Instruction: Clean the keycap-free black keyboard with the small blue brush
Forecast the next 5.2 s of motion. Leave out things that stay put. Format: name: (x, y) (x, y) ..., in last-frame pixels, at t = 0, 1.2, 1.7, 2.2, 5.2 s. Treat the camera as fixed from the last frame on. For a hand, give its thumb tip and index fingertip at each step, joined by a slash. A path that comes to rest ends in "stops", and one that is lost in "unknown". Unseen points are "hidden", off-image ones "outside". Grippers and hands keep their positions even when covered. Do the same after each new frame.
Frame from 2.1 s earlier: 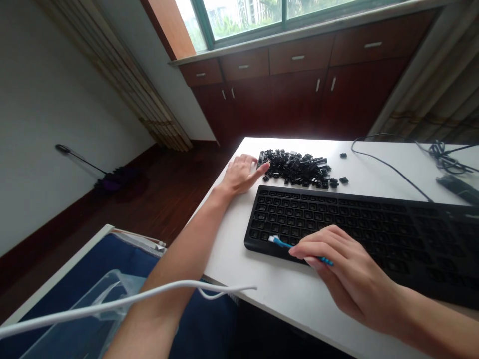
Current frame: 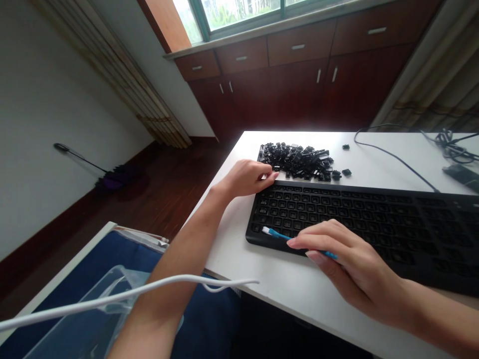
small blue brush: (287, 238) (278, 253) (238, 228) (278, 204) (305, 214)
right hand: (314, 258)/(293, 249) (306, 264)/(285, 260) (243, 233)/(258, 244) (276, 197)/(289, 212) (311, 202)/(313, 203)

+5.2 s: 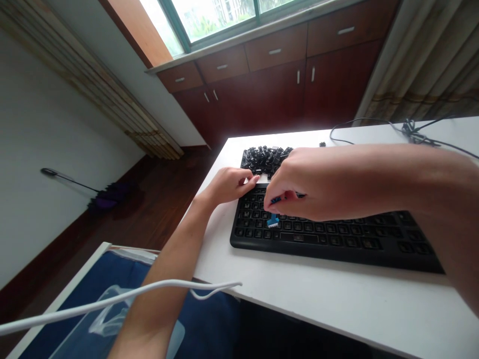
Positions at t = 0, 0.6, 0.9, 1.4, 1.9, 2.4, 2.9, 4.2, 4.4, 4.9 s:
small blue brush: (274, 215) (274, 209) (273, 213) (272, 211) (272, 218) (255, 205) (257, 210) (245, 211) (249, 199) (253, 192)
right hand: (276, 204)/(283, 204) (276, 198)/(294, 196) (273, 198)/(285, 195) (275, 200)/(280, 196) (274, 207)/(281, 208) (257, 200)/(261, 203) (261, 196)/(267, 201) (247, 201)/(257, 203) (254, 193)/(262, 199) (257, 187)/(264, 193)

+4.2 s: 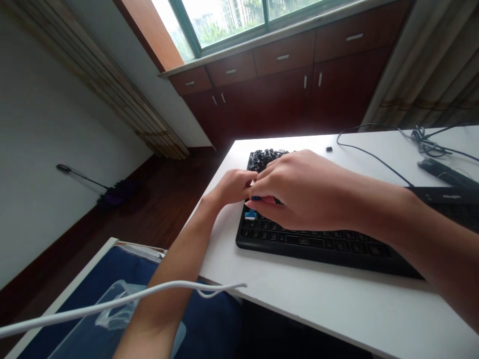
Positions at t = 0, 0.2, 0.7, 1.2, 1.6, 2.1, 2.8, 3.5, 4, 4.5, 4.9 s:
small blue brush: (252, 211) (256, 200) (260, 193) (260, 195) (260, 197) (258, 180) (266, 176) (277, 214) (279, 219) (295, 209) (287, 208)
right hand: (255, 201)/(264, 204) (262, 195)/(269, 201) (264, 188)/(270, 195) (265, 184)/(272, 192) (264, 184)/(274, 191) (266, 176)/(275, 184) (272, 169)/(283, 179) (276, 194)/(295, 202) (283, 201)/(303, 206) (300, 188)/(318, 191) (293, 190)/(310, 194)

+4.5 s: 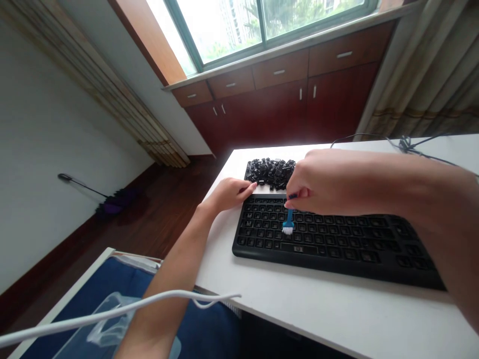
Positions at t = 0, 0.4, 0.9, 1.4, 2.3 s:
small blue brush: (290, 215) (282, 215) (291, 207) (290, 211) (289, 195)
right hand: (294, 195)/(311, 198) (287, 197)/(303, 201) (297, 195)/(303, 194) (292, 199)/(298, 199) (289, 185)/(301, 189)

